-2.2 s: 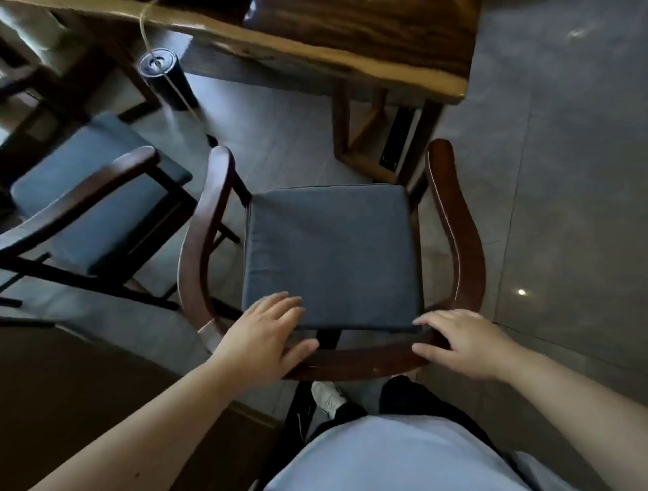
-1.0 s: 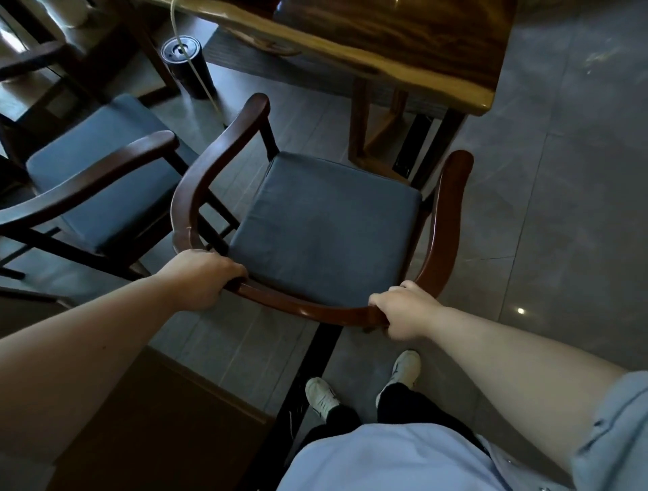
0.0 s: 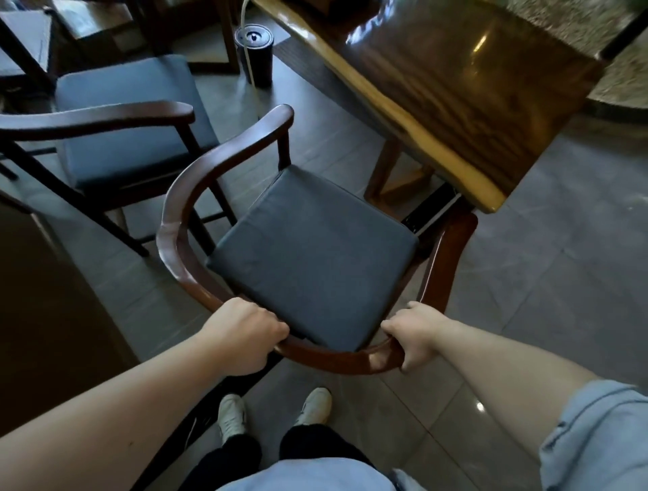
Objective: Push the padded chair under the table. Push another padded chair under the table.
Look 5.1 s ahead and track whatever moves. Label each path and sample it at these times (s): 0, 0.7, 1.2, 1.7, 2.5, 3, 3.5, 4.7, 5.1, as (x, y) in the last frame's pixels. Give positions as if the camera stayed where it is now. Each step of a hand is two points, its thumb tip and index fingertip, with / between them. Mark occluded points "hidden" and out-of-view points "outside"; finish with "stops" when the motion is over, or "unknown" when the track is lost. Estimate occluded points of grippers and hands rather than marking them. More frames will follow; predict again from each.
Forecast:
wooden armchair with blue cushion: (314, 255) (316, 255) (321, 254) (322, 229) (320, 212) stops
wooden armchair with blue cushion: (134, 123) (134, 123) (134, 123) (134, 123) (134, 123) (134, 123) (134, 123) (160, 124) (171, 121)
left hand: (268, 342)/(277, 336) (224, 306)/(244, 302) (190, 276)/(212, 279) (191, 206)/(201, 209) (164, 209)/(187, 182) (79, 141)/(79, 109) outside/(8, 93) (24, 122)/(32, 125) (54, 120)/(63, 117)
right hand: (401, 368)/(394, 338) (336, 339)/(347, 318) (263, 337)/(263, 305) (235, 265)/(243, 256) (201, 229)/(225, 191) (154, 142)/(159, 105) (71, 118)/(82, 93) (116, 136)/(114, 126) (141, 130)/(147, 123)

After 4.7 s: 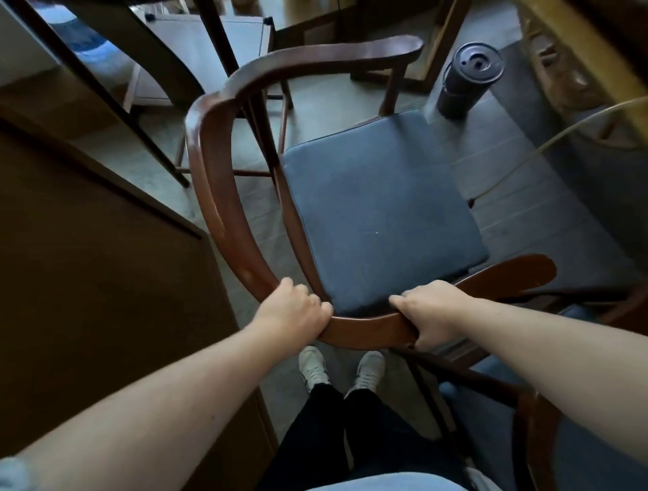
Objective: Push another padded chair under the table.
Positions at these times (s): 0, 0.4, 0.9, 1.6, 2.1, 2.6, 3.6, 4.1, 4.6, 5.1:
wooden armchair with blue cushion: (380, 213) (399, 214) (400, 207) (388, 206) (415, 208) (409, 199) (422, 168) (415, 159) (425, 163) (443, 174)
left hand: (316, 312)/(317, 308) (362, 335)/(366, 319) (256, 250)/(276, 235) (235, 220)/(240, 217) (315, 273)/(314, 257) (304, 215)/(297, 211) (318, 171)/(301, 155) (314, 158)/(295, 146) (302, 222)/(311, 204) (338, 229)/(338, 218)
right hand: (413, 343)/(404, 313) (455, 351)/(447, 317) (346, 359)/(354, 315) (323, 345)/(333, 331) (427, 363)/(424, 347) (419, 347)/(408, 335) (406, 276)/(401, 297) (389, 262)/(390, 282) (442, 278)/(461, 291) (479, 289)/(491, 302)

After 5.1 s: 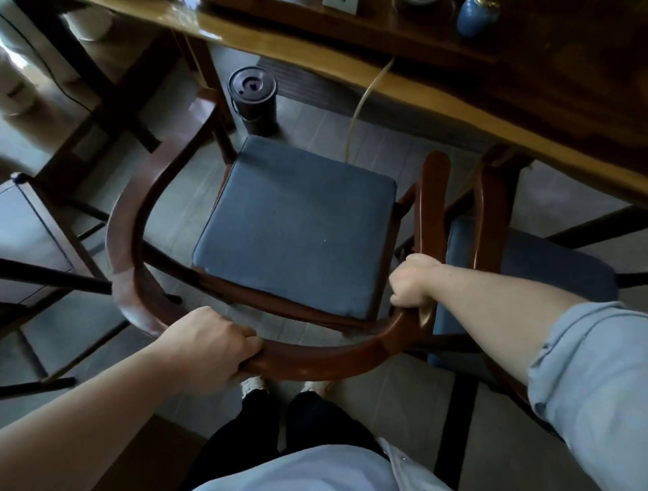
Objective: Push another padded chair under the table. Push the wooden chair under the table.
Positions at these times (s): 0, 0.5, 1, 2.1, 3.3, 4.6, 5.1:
wooden armchair with blue cushion: (299, 229) (320, 218) (284, 215) (285, 211) outside stops
wooden chair with bare seat: (35, 248) (35, 248) (35, 248) (35, 248) (35, 248) outside outside
left hand: (255, 370)/(247, 355) (283, 369)/(271, 348) (202, 351)/(224, 306) (220, 315)/(223, 296) outside outside outside
right hand: (394, 294)/(409, 296) (412, 290)/(430, 297) (299, 396)/(317, 340) (326, 353)/(337, 329) (75, 299)/(90, 248) outside outside

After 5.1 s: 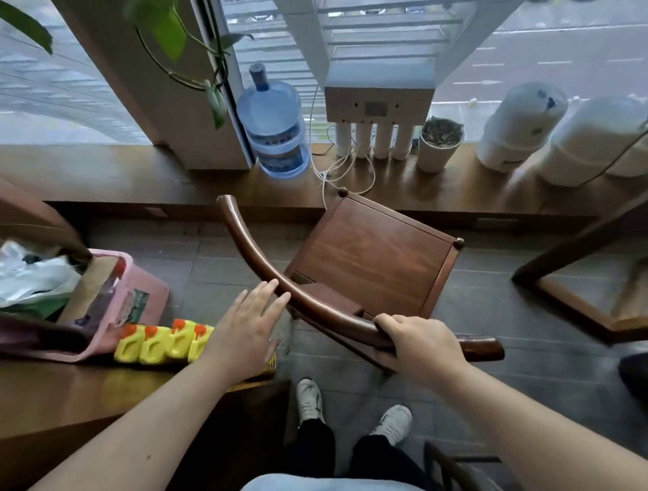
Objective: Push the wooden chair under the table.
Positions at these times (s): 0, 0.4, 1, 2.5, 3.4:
wooden chair with bare seat: (373, 261) (371, 260) (392, 271) (557, 294) (614, 333)
left hand: (275, 345)/(283, 295) (272, 329)/(282, 284) (303, 314)/(311, 308) (444, 296)/(444, 297) (497, 268)/(497, 270)
right hand: (376, 352)/(377, 330) (376, 348)/(386, 335) (421, 367)/(429, 356) (536, 423)/(542, 405) (528, 403)/(543, 426)

